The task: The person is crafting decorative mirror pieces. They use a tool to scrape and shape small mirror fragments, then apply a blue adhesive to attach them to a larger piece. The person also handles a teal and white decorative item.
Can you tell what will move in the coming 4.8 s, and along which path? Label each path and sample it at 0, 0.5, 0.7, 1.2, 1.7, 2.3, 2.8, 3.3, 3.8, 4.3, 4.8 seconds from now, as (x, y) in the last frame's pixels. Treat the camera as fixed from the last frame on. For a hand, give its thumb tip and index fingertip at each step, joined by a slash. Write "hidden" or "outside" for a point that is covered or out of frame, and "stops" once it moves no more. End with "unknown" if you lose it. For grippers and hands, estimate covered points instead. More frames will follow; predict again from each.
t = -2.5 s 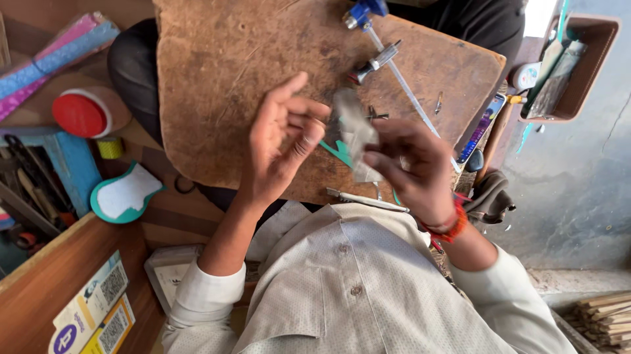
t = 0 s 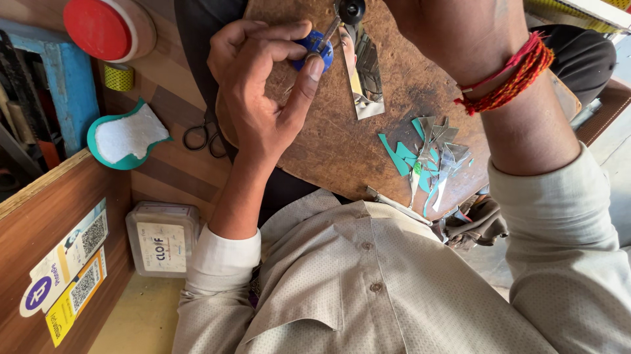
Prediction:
circle glass cutter with blue suction base: (345, 14) (341, 16) (350, 25) (359, 43) (360, 86) (478, 77) (503, 96) stops
mirror piece, leaf-shaped: (363, 74) (363, 74) (363, 74) (363, 74) (363, 74) (363, 74) (328, 25) (383, 103) (387, 100) (381, 85) (398, 128)
left hand: (320, 60)/(302, 58) (319, 62)/(299, 58) (319, 60)/(299, 56) (317, 58)/(300, 54) (319, 58)/(303, 54) (350, 65)/(368, 47) (337, 65)/(337, 49) (402, 112)/(395, 104) (409, 109)/(403, 109) (405, 109)/(393, 115) (421, 142)/(412, 133)

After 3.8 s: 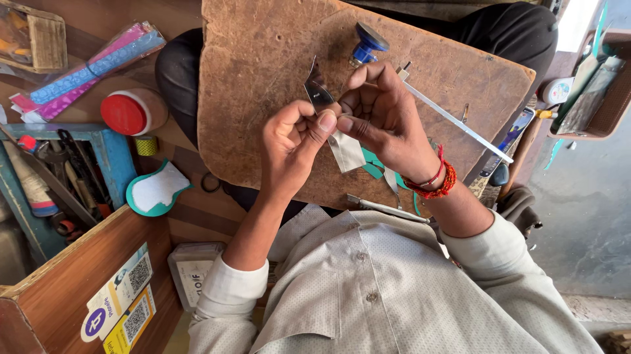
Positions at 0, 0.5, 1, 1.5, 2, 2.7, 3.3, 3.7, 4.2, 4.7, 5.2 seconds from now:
mirror piece, leaf-shaped: (331, 116) (325, 105) (342, 137) (338, 144) (328, 120) (312, 115) (338, 139) (342, 155) (347, 157) (301, 122) (282, 100)
left hand: (328, 118)/(328, 120) (330, 120)/(325, 127) (337, 144)/(332, 138) (328, 136)/(328, 133) (317, 124)/(311, 115) (318, 123)/(310, 121) (334, 136)/(326, 133) (337, 149)/(339, 130) (340, 146)/(337, 146) (305, 120)/(286, 115) (268, 105)/(252, 119)
right hand: (339, 122)/(350, 85) (350, 121)/(367, 97) (342, 125)/(348, 72) (349, 128)/(351, 78) (341, 161)/(349, 119) (359, 148)/(366, 129) (358, 158)/(350, 147) (371, 182)/(361, 163) (373, 178)/(369, 165) (398, 140)/(396, 135) (383, 218)/(352, 197)

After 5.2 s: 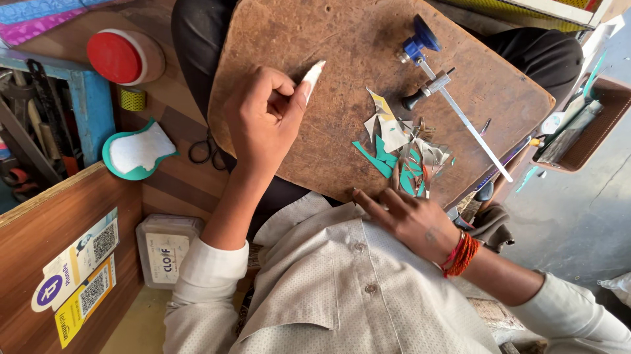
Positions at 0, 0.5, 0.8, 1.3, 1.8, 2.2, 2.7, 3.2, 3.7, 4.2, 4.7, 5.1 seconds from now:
mirror piece, leaf-shaped: (311, 81) (308, 89) (317, 91) (309, 92) (303, 94) (298, 95) (299, 92) (295, 91) (297, 89) (299, 92) (294, 84) (290, 101)
metal pen-style glass cutter: (402, 199) (398, 190) (428, 143) (315, 112) (280, 100) (262, 99) (273, 110) (293, 127) (302, 146) (319, 157) (304, 138) (304, 132)
left hand: (305, 83)/(286, 95) (306, 107)/(311, 87) (316, 105)/(312, 80) (308, 106)/(299, 84) (301, 106)/(292, 83) (296, 106)/(289, 78) (299, 107)/(288, 86) (295, 107)/(287, 86) (295, 108)/(288, 88) (294, 110)/(285, 92) (296, 108)/(286, 88) (291, 114)/(263, 82)
right hand: (385, 217)/(360, 192) (407, 183)/(387, 166) (392, 162)/(396, 144) (328, 96)/(321, 80) (308, 87)/(304, 74) (297, 84)/(294, 73) (302, 93)/(303, 81) (315, 107)/(315, 91) (322, 126)/(322, 115) (334, 142)/(330, 129) (321, 121)/(322, 108) (308, 120)/(322, 108)

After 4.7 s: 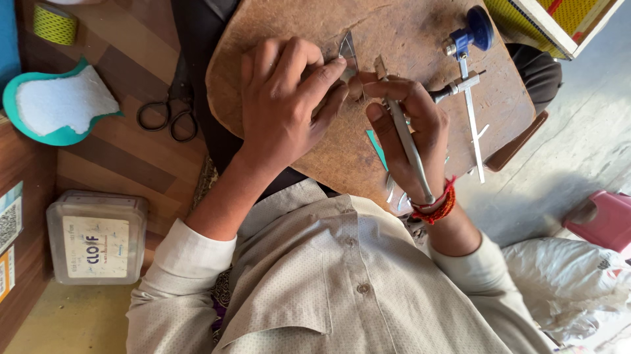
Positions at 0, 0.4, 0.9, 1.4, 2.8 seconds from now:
mirror piece, leaf-shaped: (349, 59) (349, 80) (362, 99) (357, 92) (358, 49)
metal pen-style glass cutter: (404, 133) (411, 125) (429, 143) (428, 189) (425, 155)
left hand: (340, 87)/(341, 63) (349, 95)/(329, 50) (366, 111)/(360, 91) (353, 87)/(331, 86) (352, 51)/(356, 17)
right hand: (370, 107)/(375, 93) (360, 104)/(383, 95) (368, 132)/(396, 130) (393, 166)/(408, 161) (404, 123)/(412, 112)

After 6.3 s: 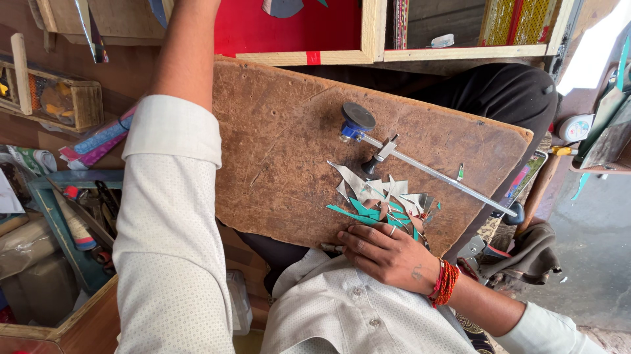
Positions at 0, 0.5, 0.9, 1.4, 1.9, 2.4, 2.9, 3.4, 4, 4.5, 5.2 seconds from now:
circle glass cutter with blue suction base: (394, 152) (394, 152) (394, 152) (394, 152) (394, 152) (394, 152) (394, 152) (394, 152) (394, 152) (393, 150) (305, 177)
pointed mirror shard: (353, 181) (353, 181) (353, 181) (359, 191) (348, 211) (339, 232) (333, 221) (334, 217) (288, 190) (282, 159) (282, 159)
right hand: (365, 264)/(346, 249) (365, 262)/(349, 249) (369, 265)/(356, 256) (365, 275)/(349, 263) (351, 243)/(357, 222) (331, 240)/(346, 231) (329, 261)/(326, 222) (339, 251)/(344, 226) (370, 195)/(374, 192) (398, 168)/(410, 167) (326, 187)/(315, 180)

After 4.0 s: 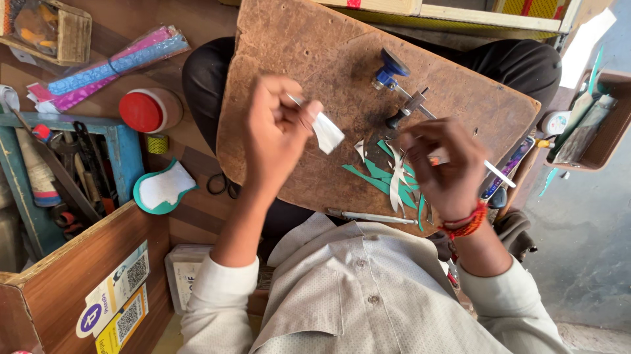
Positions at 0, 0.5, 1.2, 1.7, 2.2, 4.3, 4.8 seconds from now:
circle glass cutter with blue suction base: (418, 105) (421, 105) (338, 120) (342, 125) (323, 83) (306, 78) (315, 81)
pointed mirror shard: (321, 128) (319, 97) stops
left hand: (320, 105)/(304, 96) (323, 110)/(306, 78) (285, 118)/(283, 104) (295, 112)/(288, 97) (294, 112)/(282, 113) (293, 110)/(276, 118) (292, 111)/(274, 123)
right hand: (406, 136)/(409, 134) (428, 119)/(440, 116) (361, 127)/(353, 117) (354, 129)/(355, 123) (348, 65)/(345, 59) unknown

